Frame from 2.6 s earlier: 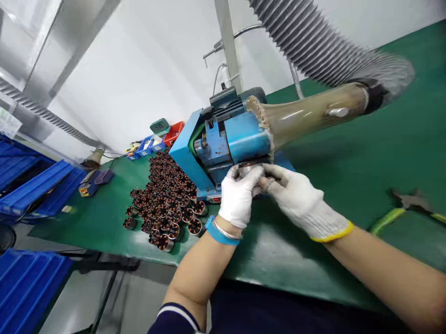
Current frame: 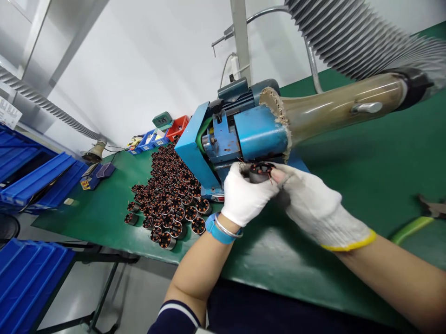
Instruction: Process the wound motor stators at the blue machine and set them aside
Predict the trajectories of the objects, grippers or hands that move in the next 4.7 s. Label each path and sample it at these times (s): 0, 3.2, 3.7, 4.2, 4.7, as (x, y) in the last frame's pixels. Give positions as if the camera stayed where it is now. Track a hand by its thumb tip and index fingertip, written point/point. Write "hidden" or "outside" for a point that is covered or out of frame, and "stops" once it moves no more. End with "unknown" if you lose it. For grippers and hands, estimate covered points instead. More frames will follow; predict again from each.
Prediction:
copper-wound motor stator: (260, 173) (105, 208) stops
copper-wound motor stator: (199, 226) (199, 226) (199, 226) (221, 242) (249, 243)
left hand: (289, 176)/(258, 173) (123, 217)/(112, 224) (117, 229)/(105, 227) (226, 248)/(225, 242) (263, 257)/(248, 230)

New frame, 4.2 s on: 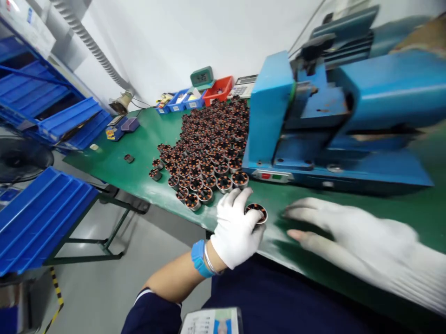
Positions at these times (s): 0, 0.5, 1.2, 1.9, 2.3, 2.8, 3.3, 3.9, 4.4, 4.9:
copper-wound motor stator: (256, 215) (287, 224) (357, 151) (356, 179) (354, 168) (351, 178) (342, 182) (335, 176) (339, 177) (345, 175)
left hand: (260, 221)/(260, 216) (305, 241)/(290, 212) (378, 158)/(359, 143) (384, 185)/(362, 160) (378, 179)/(357, 156) (389, 185)/(355, 156) (398, 184)/(348, 160) (374, 178)/(343, 157) (380, 184)/(347, 160) (397, 191)/(352, 159)
right hand: (288, 221)/(286, 215) (315, 188)/(315, 195) (353, 153)/(348, 144) (364, 180)/(353, 157) (361, 173)/(351, 153) (360, 179)/(356, 151) (399, 167)/(377, 165) outside (410, 151)/(398, 157) (353, 176)/(352, 157)

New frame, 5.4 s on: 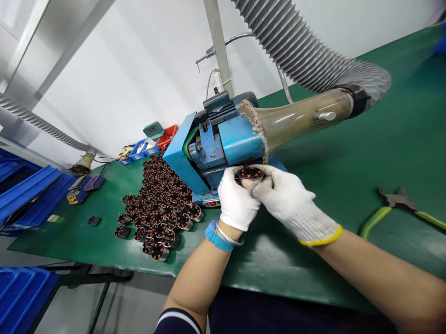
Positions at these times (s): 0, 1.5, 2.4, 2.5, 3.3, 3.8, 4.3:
copper-wound motor stator: (249, 177) (245, 175) (248, 199) (250, 202) (247, 183) (246, 176) (246, 176)
left hand: (266, 179)/(246, 170) (269, 174)/(244, 171) (268, 201)/(242, 196) (274, 204)/(246, 196) (264, 188)/(245, 176) (267, 182)/(245, 172) (267, 187)/(246, 174)
right hand: (246, 184)/(242, 174) (243, 181)/(240, 174) (244, 207)/(243, 191) (254, 190)/(253, 190) (249, 177)/(245, 173) (254, 171)/(243, 171) (253, 172)/(244, 173)

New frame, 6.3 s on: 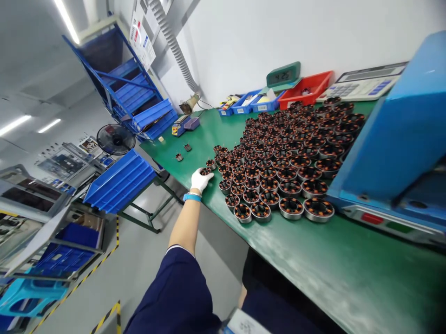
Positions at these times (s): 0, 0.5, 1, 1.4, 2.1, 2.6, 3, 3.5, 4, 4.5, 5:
copper-wound motor stator: (205, 172) outside hidden hidden hidden outside hidden hidden hidden hidden hidden
left hand: (210, 168)/(207, 167) outside unknown

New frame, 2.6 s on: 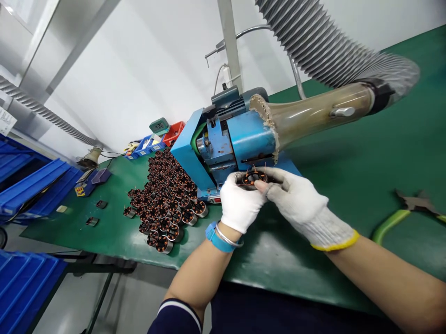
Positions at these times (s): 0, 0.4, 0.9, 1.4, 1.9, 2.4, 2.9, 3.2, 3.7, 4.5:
copper-wound motor stator: (254, 180) (257, 169) (262, 165) (266, 182) (262, 167) (265, 190) (258, 178) (255, 172) (256, 171) (260, 195)
left hand: (273, 188)/(253, 177) (270, 175)/(256, 171) (270, 170)/(256, 172) (284, 186)/(259, 177) (281, 174)/(258, 166) (278, 194)/(253, 184) (281, 189)/(254, 172) (279, 176)/(260, 169) (279, 173)/(261, 168) (256, 196)/(266, 184)
right hand: (250, 183)/(250, 171) (253, 170)/(254, 164) (258, 168)/(257, 164) (258, 186)/(258, 174) (255, 173)/(259, 164) (271, 175)/(272, 179) (251, 191)/(254, 172) (250, 180)/(250, 167) (248, 175)/(249, 170) (270, 195)/(251, 180)

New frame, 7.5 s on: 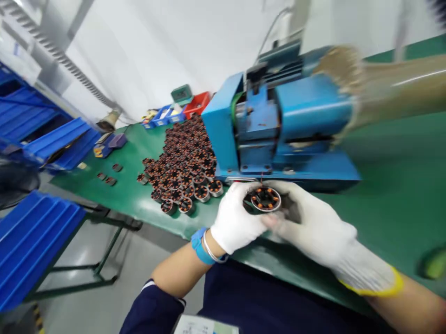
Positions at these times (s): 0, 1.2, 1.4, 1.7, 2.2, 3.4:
copper-wound motor stator: (264, 199) (302, 176) (283, 172) (289, 166) (297, 150) (300, 173)
left hand: (280, 215)/(261, 189) (325, 189)/(295, 161) (311, 181)/(272, 161) (306, 182)/(284, 158) (313, 162)/(292, 150) (317, 185)/(291, 164)
right hand: (265, 206)/(266, 184) (290, 180)/(296, 160) unknown

